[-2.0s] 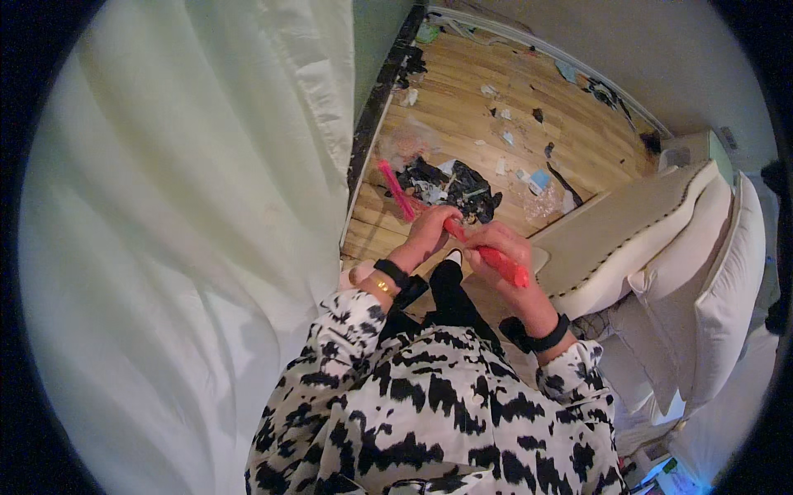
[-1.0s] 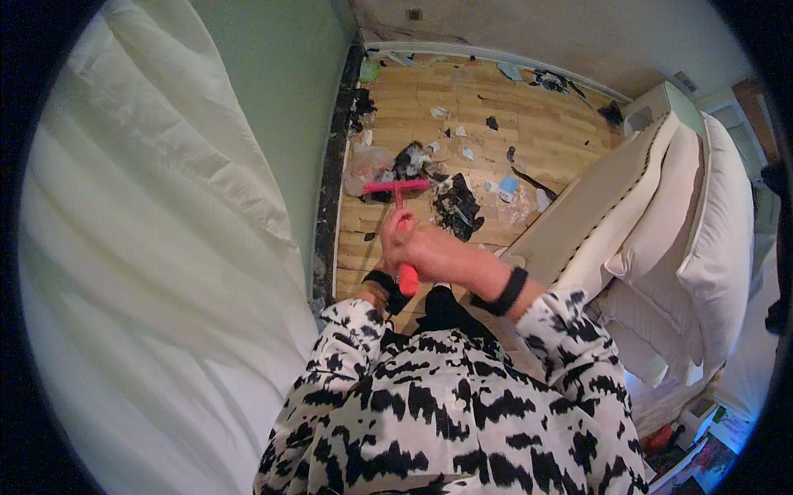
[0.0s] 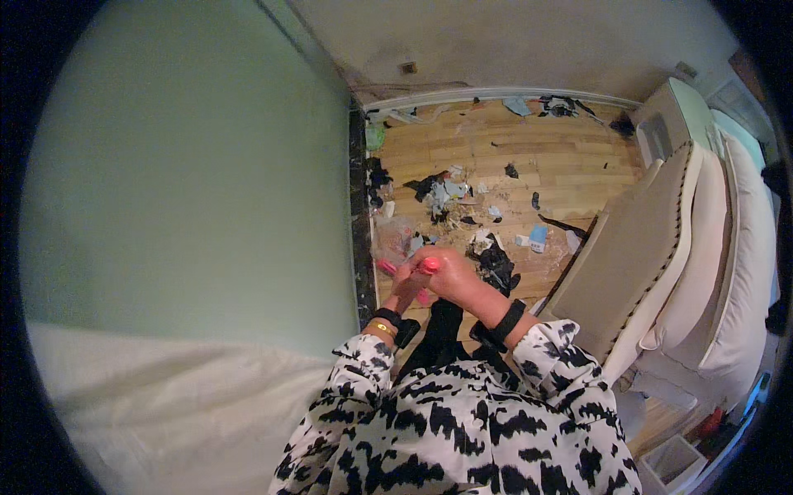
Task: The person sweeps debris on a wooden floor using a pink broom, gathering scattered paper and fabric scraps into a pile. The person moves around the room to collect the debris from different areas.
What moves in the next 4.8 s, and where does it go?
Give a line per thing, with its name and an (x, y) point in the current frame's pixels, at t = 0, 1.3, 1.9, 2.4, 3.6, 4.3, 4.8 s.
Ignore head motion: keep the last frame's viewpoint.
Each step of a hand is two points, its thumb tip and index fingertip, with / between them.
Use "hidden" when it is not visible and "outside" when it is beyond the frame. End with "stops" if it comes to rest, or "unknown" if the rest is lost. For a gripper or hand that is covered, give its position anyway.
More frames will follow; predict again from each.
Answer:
pink broom: (415, 270) (470, 397) (477, 340) (456, 258) (476, 250) (496, 203) (547, 203)
pile of black fabric and paper scraps: (492, 262) (492, 262) (492, 262) (485, 229) (485, 213) stops
light blue packet: (538, 236) (538, 236) (538, 236) (538, 236) (538, 236) (535, 198) (544, 142)
left hand: (430, 268)/(431, 258) (462, 433)/(472, 426) (463, 347)/(468, 343) (427, 292)/(433, 274) (422, 252)/(430, 242) (460, 193)/(463, 185) (514, 186)/(517, 183)
right hand: (413, 277)/(414, 268) (464, 375)/(468, 373) (463, 324)/(467, 324) (423, 255)/(429, 253) (446, 247)/(448, 244) (461, 207)/(463, 207) (515, 212)/(516, 211)

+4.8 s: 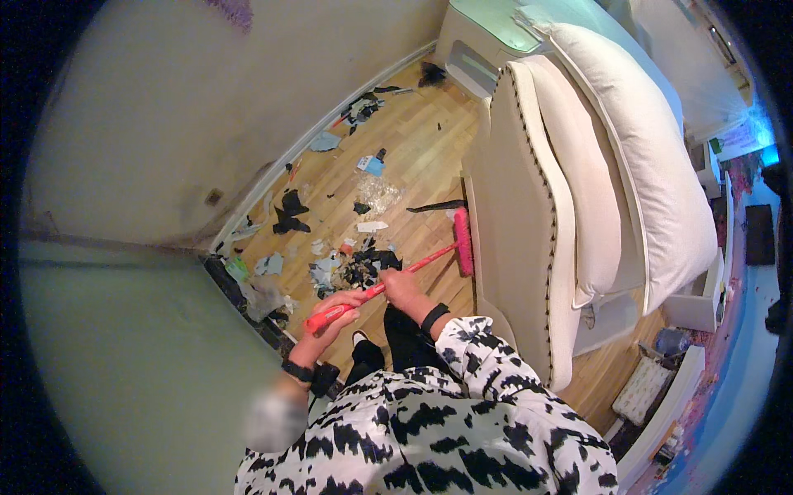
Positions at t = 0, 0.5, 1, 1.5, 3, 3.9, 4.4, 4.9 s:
pink broom: (403, 272) (390, 247) (370, 279) (425, 302) (318, 285) (296, 315) (336, 341) (322, 342)
pile of black fabric and paper scraps: (368, 266) (368, 266) (368, 266) (368, 266) (368, 266) (332, 292) (271, 384) (271, 384)
long black fabric strip: (435, 207) (412, 208) (299, 228) stops
left hand: (358, 316)/(358, 309) (350, 278)/(350, 273) (309, 336)/(307, 327) (380, 332)/(383, 324) (295, 368)/(290, 362) (286, 382)/(280, 375) (302, 399)/(301, 390) (292, 382)/(291, 376)
right hand: (385, 284)/(385, 282) (365, 263)/(368, 260) (339, 303)/(336, 298) (399, 309)/(403, 307) (305, 327)/(305, 323) (287, 340)/(286, 338) (330, 346)/(328, 343) (307, 338)/(310, 336)

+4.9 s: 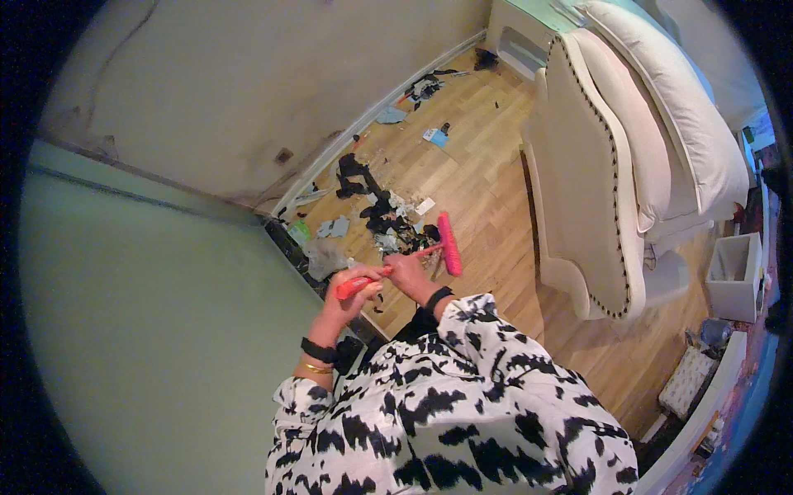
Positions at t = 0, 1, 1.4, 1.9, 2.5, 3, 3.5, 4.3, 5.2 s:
pink broom: (406, 261) (454, 294) (366, 275) (406, 230) (395, 172) (448, 113) (465, 90) (485, 33) (534, 7)
pile of black fabric and paper scraps: (394, 226) (394, 226) (382, 219) (364, 218) (364, 218) (364, 218) hidden hidden hidden
left hand: (379, 288)/(377, 282) (422, 322)/(424, 314) (348, 311)/(342, 304) (376, 268)/(372, 258) (387, 183)/(379, 176) (435, 123)/(432, 113) (453, 74)/(452, 71) (471, 18)/(470, 17) outside
right hand: (384, 270)/(387, 269) (429, 306)/(435, 301) (346, 293)/(348, 287) (388, 250)/(387, 246) (375, 209)/(376, 205) (424, 149)/(425, 145) (446, 112)/(449, 113) (471, 56)/(471, 56) (517, 22)/(518, 22)

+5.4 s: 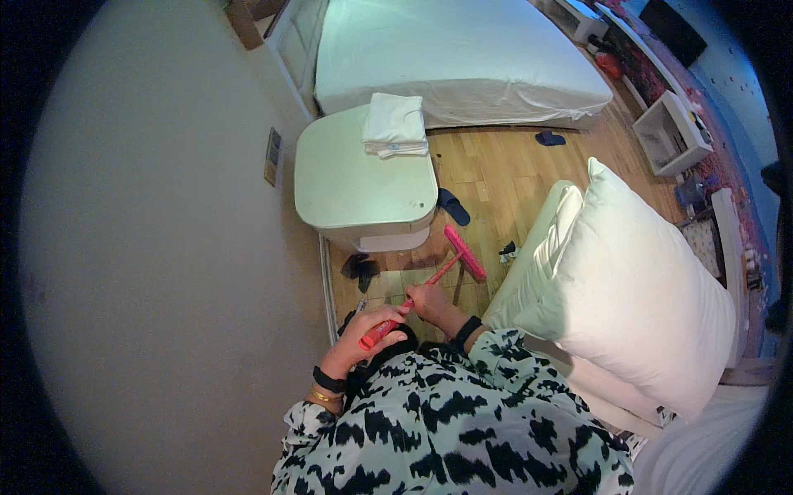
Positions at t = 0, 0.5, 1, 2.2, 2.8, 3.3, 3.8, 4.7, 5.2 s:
pink broom: (425, 286) (440, 238) (451, 198) (454, 180) (502, 194) (491, 209) (468, 237) (464, 266) (440, 262)
left hand: (405, 340)/(400, 325) (409, 289)/(411, 273) (423, 245)/(427, 230) (440, 200)/(439, 192) (484, 221)/(484, 212) (463, 236)/(465, 229) (428, 252)/(432, 244) (433, 287)/(434, 279) (408, 273)/(408, 265)
right hand: (411, 303)/(413, 299) (428, 258)/(429, 258) (433, 228)/(434, 227) (433, 212)/(433, 207) (491, 215)/(490, 213) (477, 228)/(478, 225) (449, 255)/(451, 253) (450, 276)/(454, 277) (419, 275)/(423, 271)

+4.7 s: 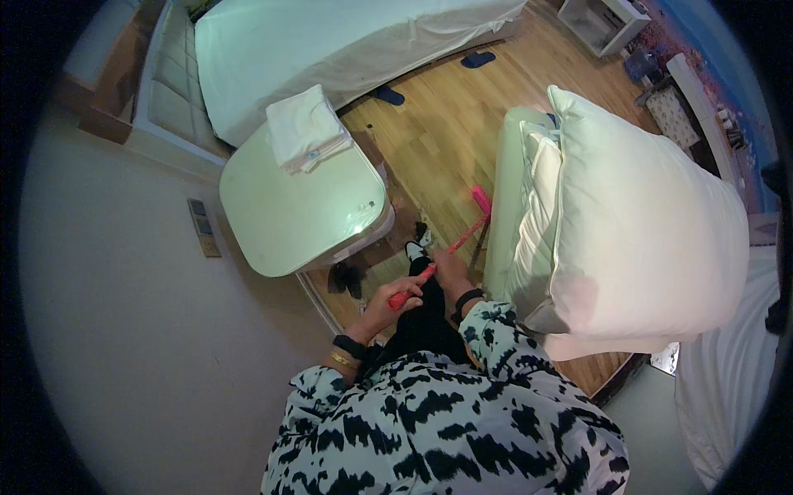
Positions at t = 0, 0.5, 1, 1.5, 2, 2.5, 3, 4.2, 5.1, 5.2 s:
pink broom: (444, 255) (417, 271) (390, 225) (374, 129) (391, 137) (409, 163) (427, 229) (466, 340) (409, 380) (406, 375)
left hand: (421, 305)/(419, 296) (388, 320)/(384, 311) (372, 311)/(369, 297) (399, 179)/(391, 155) (428, 171)/(413, 145) (455, 188)/(440, 167) (470, 264)/(458, 242) (483, 392)/(481, 383) (444, 439)/(440, 433) (442, 433)/(437, 427)
right hand: (433, 263)/(437, 261) (401, 280)/(403, 275) (380, 249)/(379, 243) (380, 154)/(376, 145) (396, 169)/(390, 164) (423, 193)/(420, 184) (435, 246)/(433, 236) (463, 353)/(461, 343) (408, 380)/(405, 376) (408, 374)/(405, 370)

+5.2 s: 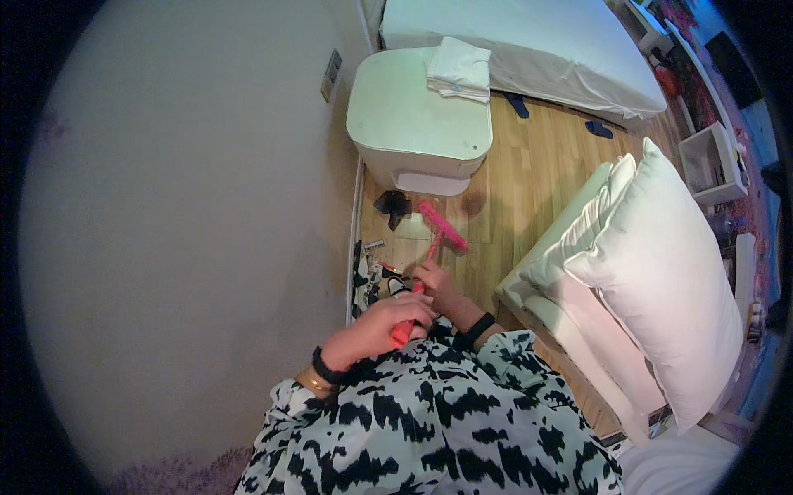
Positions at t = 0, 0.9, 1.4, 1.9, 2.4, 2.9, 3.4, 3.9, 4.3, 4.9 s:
pink broom: (426, 264) (379, 231) (363, 245) (405, 235) (384, 242) (376, 302) (403, 284) (431, 293) (382, 360) (372, 457)
black mesh fabric clump: (393, 205) (393, 205) (393, 205) (393, 205) (393, 205) (361, 276) (368, 311) (368, 311) (368, 311) (364, 385)
left hand: (426, 339)/(427, 327) (362, 287)/(361, 271) (358, 293)/(352, 283) (404, 293)/(399, 279) (411, 297)/(401, 286) (405, 365)/(390, 356) (407, 357)/(398, 349) (439, 358)/(435, 352) (377, 405)/(374, 403) outside
right hand: (415, 286)/(415, 280) (380, 260)/(378, 248) (367, 274)/(368, 266) (400, 262)/(401, 255) (387, 265)/(381, 258) (380, 327)/(380, 324) (398, 310)/(392, 304) (427, 317)/(427, 308) (387, 370)/(388, 363) (391, 463)/(389, 461)

